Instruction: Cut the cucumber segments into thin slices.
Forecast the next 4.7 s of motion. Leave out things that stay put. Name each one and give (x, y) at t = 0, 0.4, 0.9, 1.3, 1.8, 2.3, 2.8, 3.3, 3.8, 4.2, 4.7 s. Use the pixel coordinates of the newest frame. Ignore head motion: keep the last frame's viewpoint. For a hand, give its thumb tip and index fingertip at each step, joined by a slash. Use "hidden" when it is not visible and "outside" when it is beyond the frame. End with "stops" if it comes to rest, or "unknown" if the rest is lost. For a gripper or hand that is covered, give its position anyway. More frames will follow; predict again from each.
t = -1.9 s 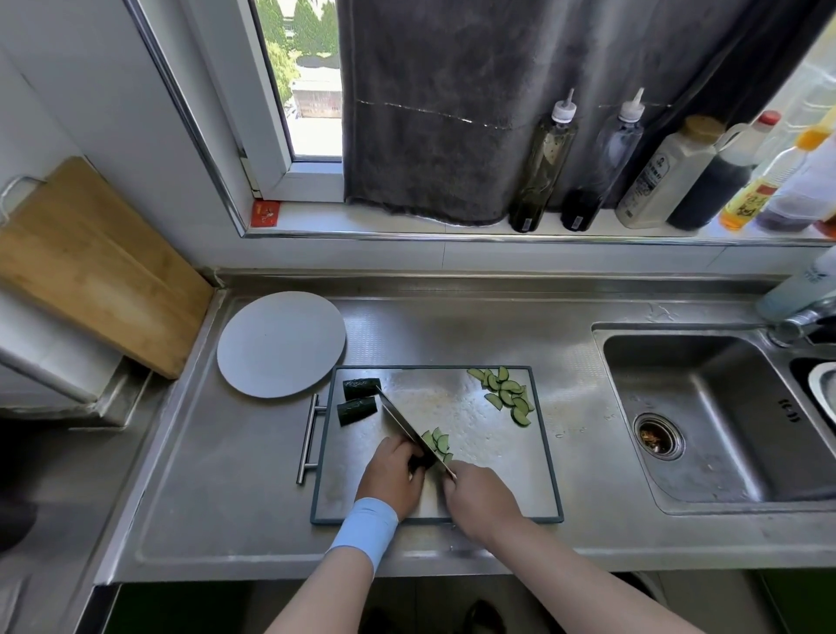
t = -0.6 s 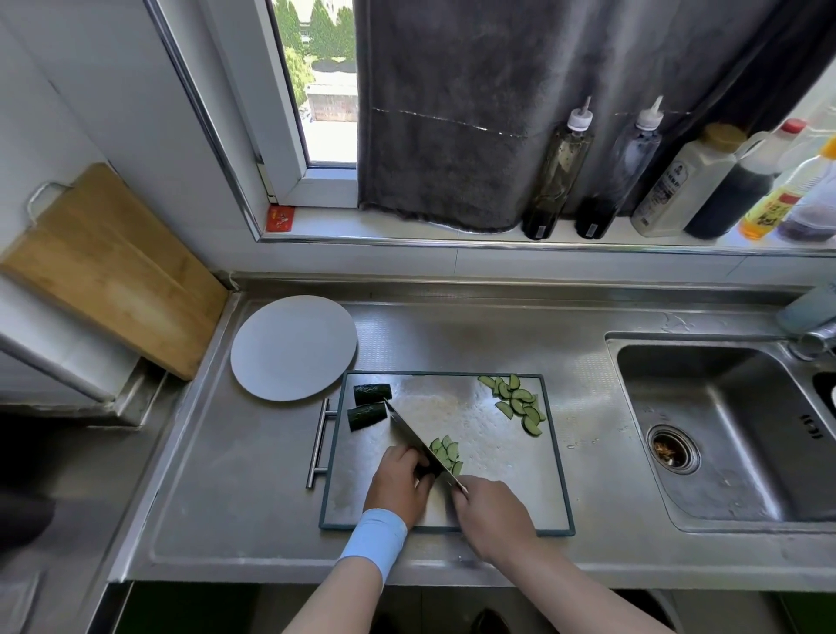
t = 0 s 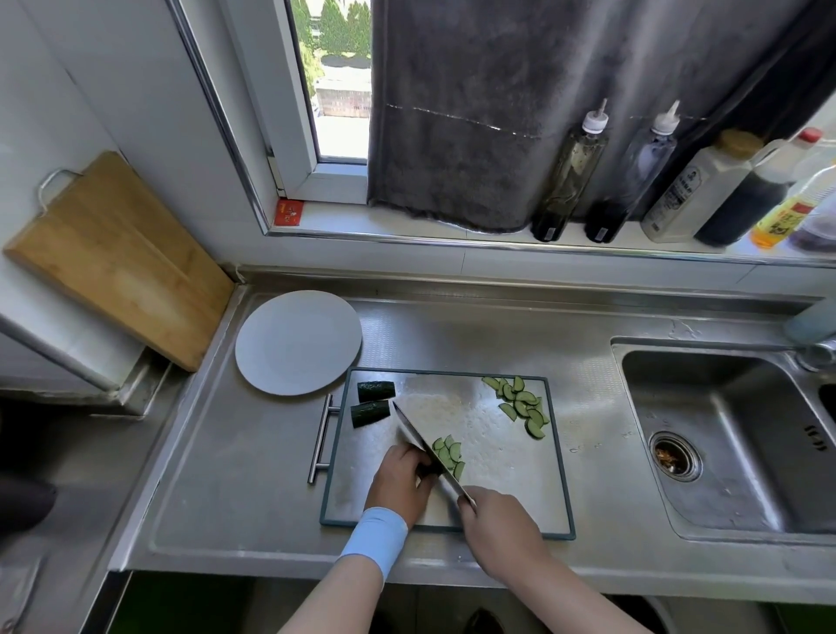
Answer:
right hand: (464, 496)/(464, 522) (453, 482)/(444, 497) (466, 501)/(459, 516) (459, 489)/(454, 511) (458, 493)/(453, 512) (458, 497)/(453, 517) (454, 489)/(445, 505) (458, 501)/(449, 513) (448, 487)/(443, 504) (454, 494)/(449, 512) (450, 492)/(445, 510)

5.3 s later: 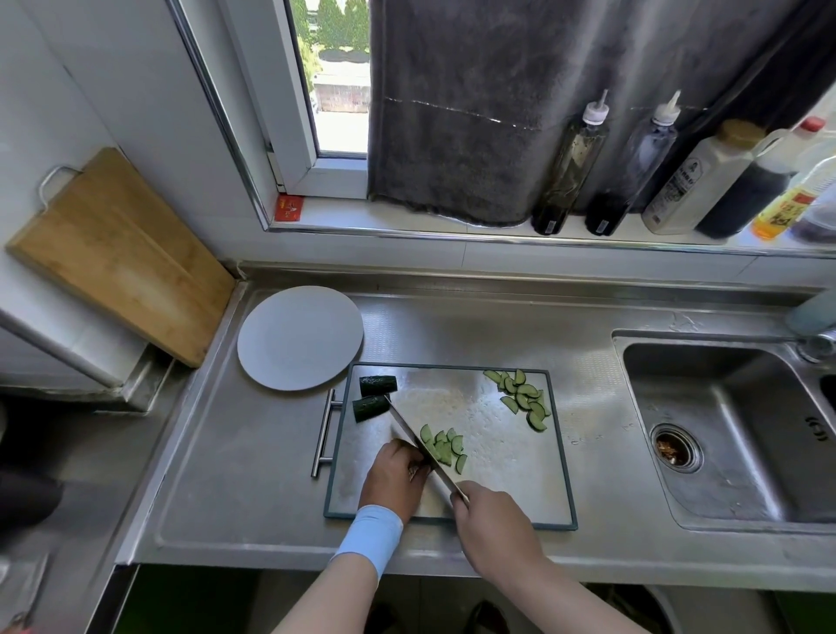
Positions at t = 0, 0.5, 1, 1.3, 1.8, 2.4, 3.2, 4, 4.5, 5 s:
steel cleaver: (430, 456) (424, 448) (428, 454) (432, 461) (426, 451) (432, 459) (424, 451) (469, 425) (510, 440) (517, 441)
left hand: (428, 465)/(423, 462) (425, 466)/(423, 463) (425, 466)/(423, 462) (427, 464)/(423, 461) (424, 469)/(421, 463) (426, 468)/(422, 465) (422, 471)/(422, 465) (389, 408)/(401, 401) (484, 428)/(491, 423) (488, 420)/(498, 417)
right hand: (459, 491)/(454, 509) (450, 483)/(445, 496) (454, 491)/(451, 512) (460, 497)/(456, 514) (453, 486)/(449, 505) (461, 496)/(460, 521) (449, 484)/(445, 502) (513, 453)/(515, 439) (524, 454)/(520, 425) (543, 449)/(534, 433)

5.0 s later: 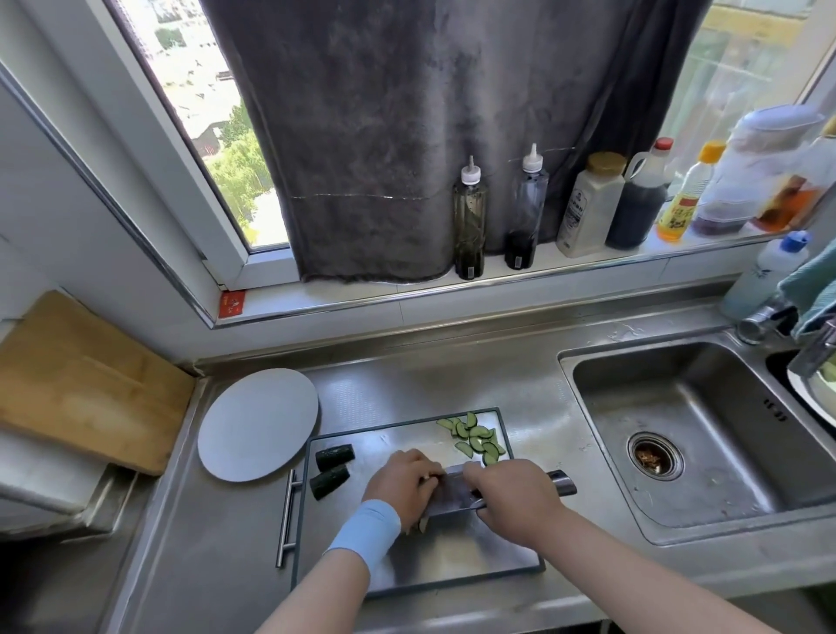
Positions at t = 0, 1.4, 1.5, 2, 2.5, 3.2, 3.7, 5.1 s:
steel cleaver: (457, 490) (410, 522) (404, 537) (452, 479) (476, 435) (460, 467) (400, 478) (397, 505)
dark green cucumber segment: (329, 481) (329, 481) (329, 481) (329, 481) (329, 481) (329, 481) (333, 480) (386, 513)
bunch of thin cucumber slices: (402, 503) (402, 503) (402, 503) (446, 448) (454, 449) stops
left hand: (432, 473)/(444, 468) (321, 507)/(330, 490) (328, 514)/(334, 496) (379, 497)/(375, 468) (449, 462)/(442, 444) (376, 484)/(375, 467) (321, 494)/(322, 474) (386, 515)/(387, 500)
right hand: (482, 494)/(473, 479) (449, 534)/(450, 541) (442, 546)/(443, 551) (485, 499)/(490, 507) (509, 464)/(510, 475) (493, 487)/(497, 492) (430, 499)/(431, 498) (439, 527)/(420, 525)

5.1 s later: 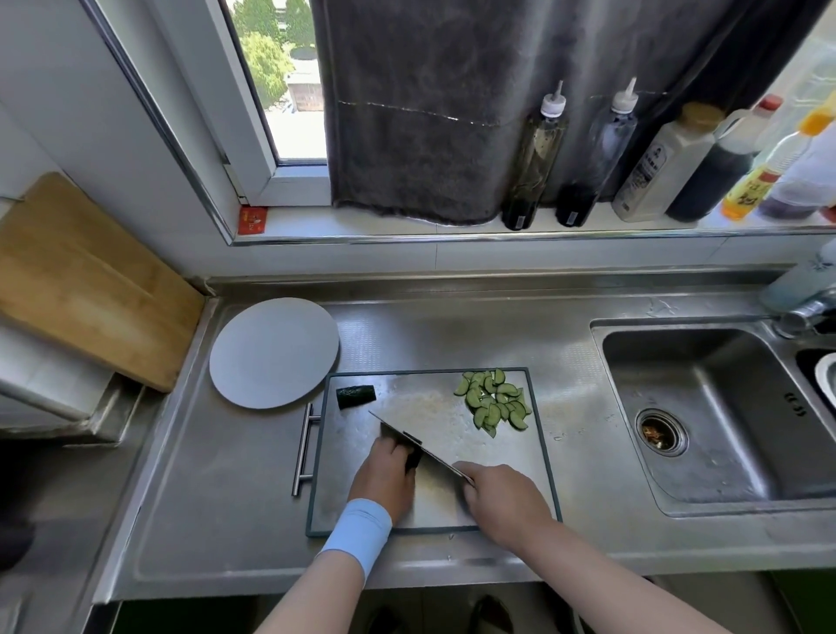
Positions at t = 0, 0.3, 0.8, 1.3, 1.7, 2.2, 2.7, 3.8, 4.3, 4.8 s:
steel cleaver: (427, 452) (422, 456) (458, 451) (457, 451) (464, 448) (458, 428) (428, 449) (424, 464) (415, 447) (425, 466)
small cucumber end slice: (411, 438) (409, 439) (429, 423) (430, 421) (452, 410) (454, 395) stops
left hand: (411, 460)/(411, 445) (413, 455)/(414, 441) (430, 413)/(429, 396) (432, 411)/(436, 416) (448, 405)/(451, 403) (384, 378)/(395, 377) (410, 465)/(414, 450) (415, 467)/(416, 454) stops
right hand: (470, 479)/(448, 474) (465, 480)/(449, 470) (513, 510)/(485, 464) (523, 512)/(497, 468) (518, 500)/(497, 467) (496, 454)/(480, 448) (463, 469)/(449, 476) (468, 492)/(452, 486) (451, 476)/(440, 470) (467, 494)/(450, 488)

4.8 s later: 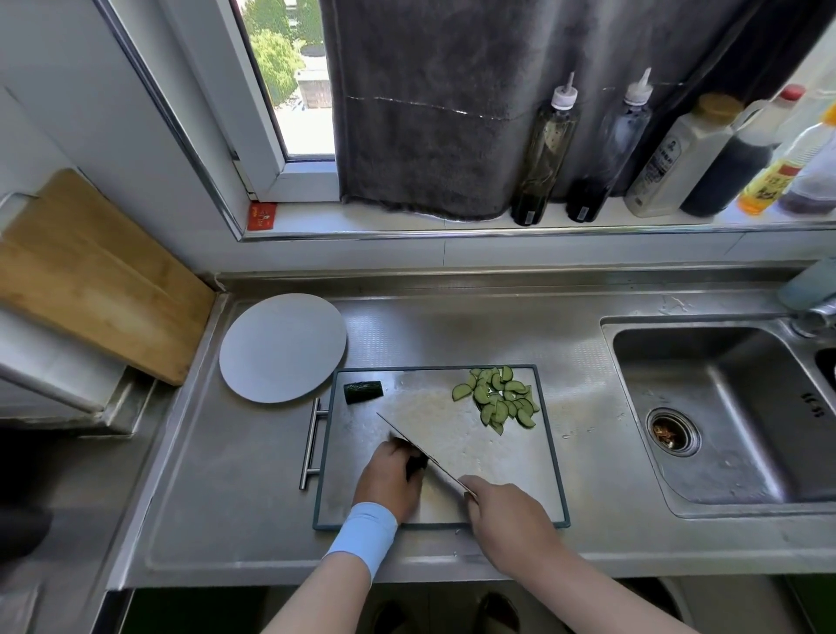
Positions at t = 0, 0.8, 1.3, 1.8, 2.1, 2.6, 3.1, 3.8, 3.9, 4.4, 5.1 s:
steel cleaver: (431, 461) (423, 452) (427, 455) (417, 449) (425, 461) (412, 446) (418, 460) (406, 449) (410, 454) (417, 460) (413, 465)
right hand: (473, 491)/(456, 484) (461, 485)/(445, 484) (465, 490)/(453, 492) (458, 478)/(453, 497) (467, 493)/(469, 520) (451, 482)/(442, 487) (460, 493)/(456, 514) (445, 482)/(440, 499) (446, 485)/(445, 505) (452, 495)/(452, 511) (449, 497)/(448, 520)

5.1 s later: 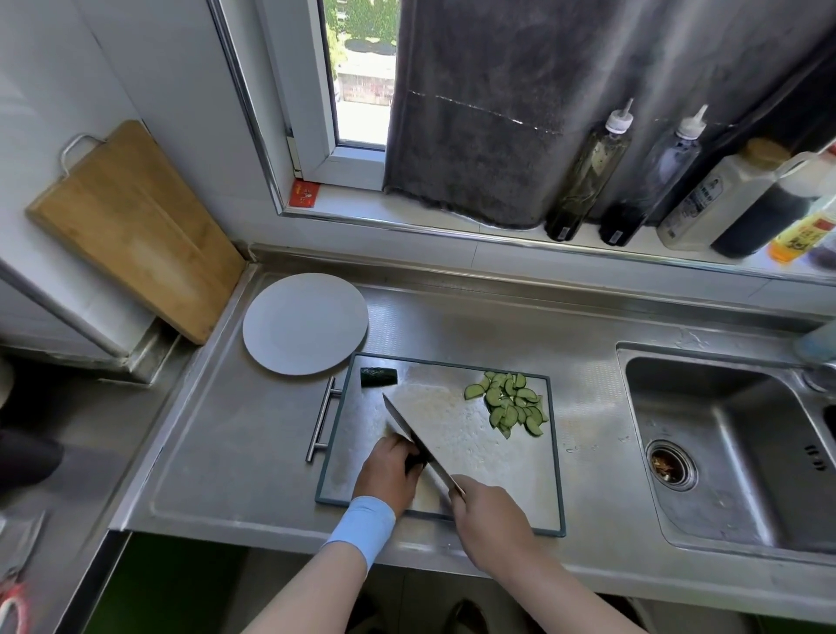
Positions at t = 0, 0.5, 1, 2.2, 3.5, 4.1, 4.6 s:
steel cleaver: (425, 451) (417, 441) (421, 448) (420, 452) (418, 454) (409, 443) (414, 457)
right hand: (455, 487)/(453, 509) (447, 478)/(443, 488) (452, 487)/(448, 509) (452, 489)/(449, 510) (448, 490)/(452, 502) (439, 477)/(444, 490) (443, 494)/(448, 503)

